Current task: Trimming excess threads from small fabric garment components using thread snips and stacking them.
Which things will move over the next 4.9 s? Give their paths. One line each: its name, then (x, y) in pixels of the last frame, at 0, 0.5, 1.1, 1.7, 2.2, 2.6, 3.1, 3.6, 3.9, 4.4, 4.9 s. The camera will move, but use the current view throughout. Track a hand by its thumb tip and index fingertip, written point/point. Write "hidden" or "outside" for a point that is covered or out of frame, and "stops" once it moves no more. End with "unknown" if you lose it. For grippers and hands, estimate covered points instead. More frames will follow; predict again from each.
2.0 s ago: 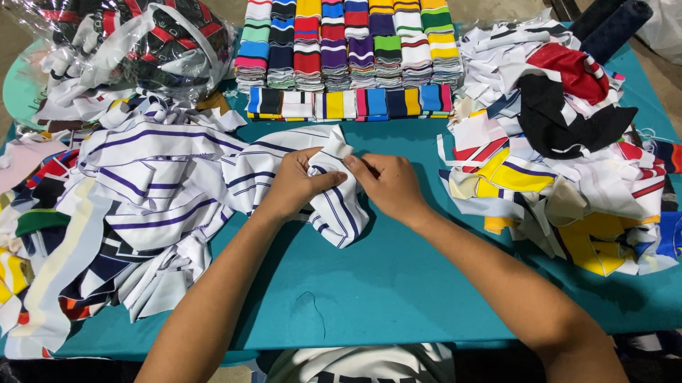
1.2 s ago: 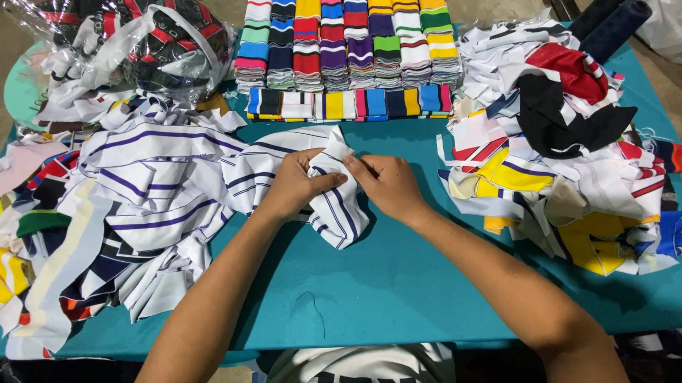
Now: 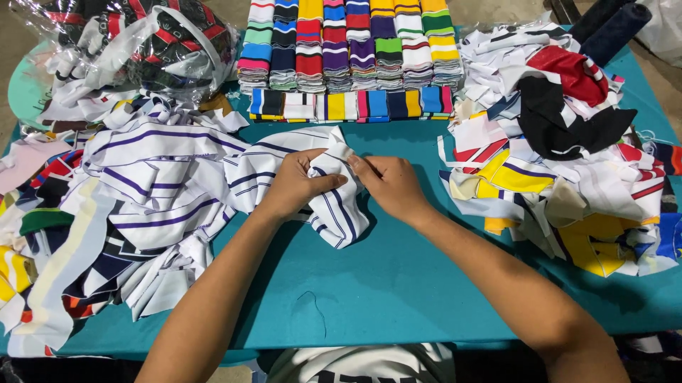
red and green thread snips: hidden hidden hidden hidden hidden hidden hidden hidden (375, 159) (390, 136) (384, 139)
left hand: (344, 184)/(346, 157) (346, 188)/(348, 162) (348, 189)/(352, 163) (345, 188)/(347, 158) (342, 185)/(345, 156) (343, 188)/(347, 160) (347, 190)/(351, 164) (337, 183)/(341, 153) (352, 193)/(356, 148) (328, 179)/(337, 135) (338, 153)/(337, 130)
right hand: (354, 151)/(377, 189) (352, 150)/(377, 188) (348, 152)/(376, 189) (354, 151)/(374, 189) (353, 151)/(379, 188) (352, 151)/(379, 189) (351, 153)/(376, 190) (362, 151)/(378, 186) (354, 149)/(367, 173) (373, 141)/(366, 146) (366, 154)/(365, 151)

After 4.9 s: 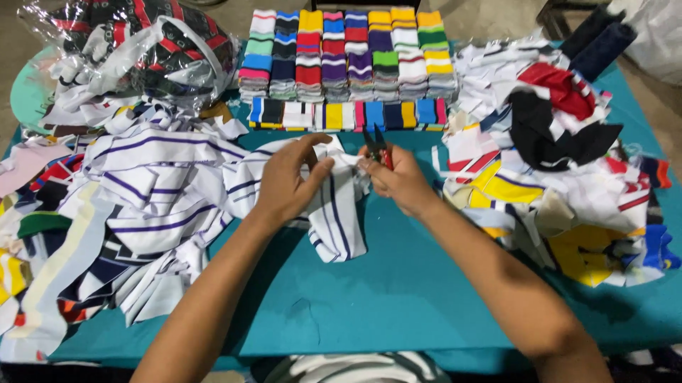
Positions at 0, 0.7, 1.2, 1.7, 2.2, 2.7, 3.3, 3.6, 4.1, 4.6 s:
white fabric piece with navy stripes: (328, 194) (319, 191) (343, 157) (288, 152) (249, 189) (297, 211) stops
red and green thread snips: (378, 149) (407, 134) (490, 82) (462, 90) (395, 146) (408, 132) (396, 142) (390, 147) (381, 155) (383, 158)
left hand: (334, 161)/(333, 140) (311, 164)/(288, 161) (277, 154)/(264, 148) (167, 93)/(165, 72) (379, 183)/(380, 165) (365, 177)/(391, 154) (349, 167)/(367, 142) (354, 170)/(371, 139) (362, 184)/(385, 147) (360, 188)/(388, 146)
right hand: (361, 163)/(359, 160) (380, 153)/(376, 147) (469, 99)/(464, 100) (456, 117)/(448, 113) (377, 167)/(375, 169) (385, 143)/(383, 144) (401, 128)/(395, 141) (394, 125)/(404, 142) (391, 128)/(399, 149) (392, 129)/(399, 150)

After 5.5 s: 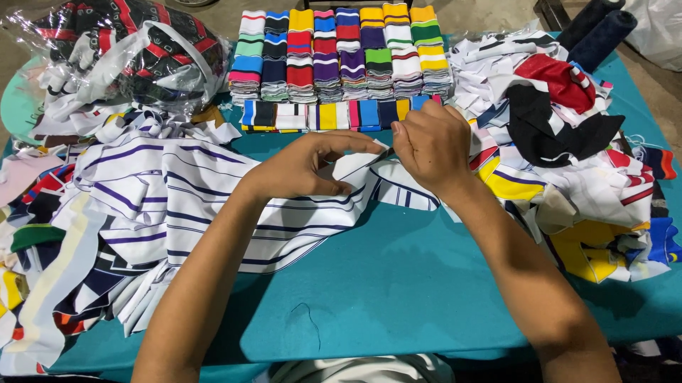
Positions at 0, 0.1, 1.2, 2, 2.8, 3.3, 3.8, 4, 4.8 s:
red and green thread snips: (385, 154) (384, 155) (381, 157) (379, 160) (378, 160) (377, 161) (394, 141) (404, 137) (411, 149)
left hand: (347, 192)/(382, 148) (349, 192)/(382, 148) (348, 195)/(383, 146) (350, 198)/(385, 147) (351, 196)/(386, 146) (349, 195)/(384, 145) (343, 188)/(374, 134) (346, 173)/(370, 127) (338, 197)/(355, 182)
right hand: (395, 122)/(401, 140) (393, 124)/(398, 141) (389, 125)/(394, 146) (385, 128)/(392, 148) (384, 129)/(391, 149) (384, 132)/(389, 148) (404, 122)/(391, 139) (375, 157)/(376, 130) (371, 175)/(368, 172)

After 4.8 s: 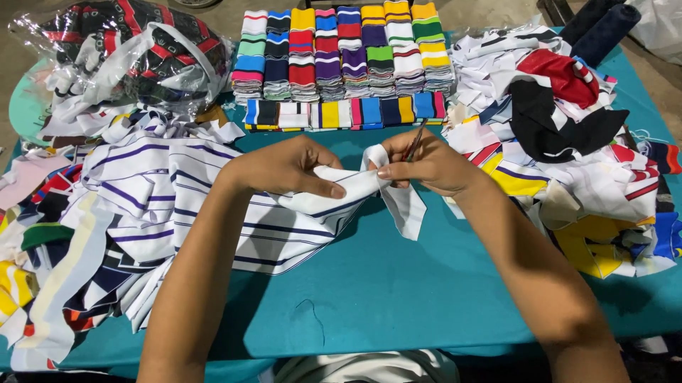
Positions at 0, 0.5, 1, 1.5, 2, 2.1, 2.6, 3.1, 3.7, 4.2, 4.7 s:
white fabric piece with navy stripes: (288, 213) (277, 204) (276, 210) (281, 208) (281, 204) (283, 203) (283, 203) stops
red and green thread snips: (412, 147) (398, 129) (395, 125) (379, 143) (401, 119) (395, 125) (373, 134) (365, 144) stops
left hand: (340, 195)/(357, 180) (332, 163)/(360, 139) (335, 180)/(339, 159) (344, 167)/(361, 165) (342, 171)/(362, 142) (336, 169)/(354, 138) (339, 160)/(365, 131) (339, 178)/(371, 136) (331, 182)/(370, 136) stops
right hand: (373, 173)/(370, 170) (402, 109)/(401, 143) (387, 114)/(394, 142) (362, 161)/(356, 160) (401, 94)/(395, 131) (403, 98)/(413, 130) (385, 107)/(399, 132) (383, 109)/(379, 102) (394, 108)/(383, 101) (393, 109)/(381, 103) (387, 112)/(379, 110)

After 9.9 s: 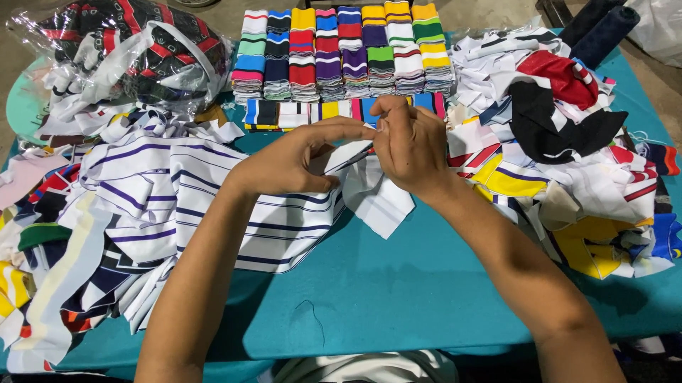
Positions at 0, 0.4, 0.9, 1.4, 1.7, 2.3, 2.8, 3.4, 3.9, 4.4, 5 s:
white fabric piece with navy stripes: (282, 210) (281, 209) (281, 209) (281, 209) (281, 209) (281, 209) (283, 207) (283, 203) (285, 196) (318, 201) (309, 166)
red and green thread snips: (368, 152) (370, 148) (371, 148) (371, 148) (369, 150) (377, 141) (392, 124) (403, 127) (397, 163) (445, 140) (407, 151)
left hand: (334, 190)/(374, 134) (332, 190)/(375, 134) (332, 191)/(376, 135) (332, 191)/(373, 132) (333, 189)/(373, 128) (333, 192)/(374, 128) (336, 185)/(375, 127) (339, 176)/(350, 103) (309, 134)/(314, 143) (283, 187)/(292, 177) (364, 161)/(355, 181)
right hand: (382, 122)/(374, 114) (386, 119)/(379, 115) (386, 118)/(380, 115) (385, 120)/(376, 114) (383, 123)/(377, 117) (390, 109)/(381, 106) (360, 148)/(356, 120) (381, 120)/(384, 121) (387, 186)/(374, 172) (414, 162)/(407, 167) (369, 156)/(352, 146)

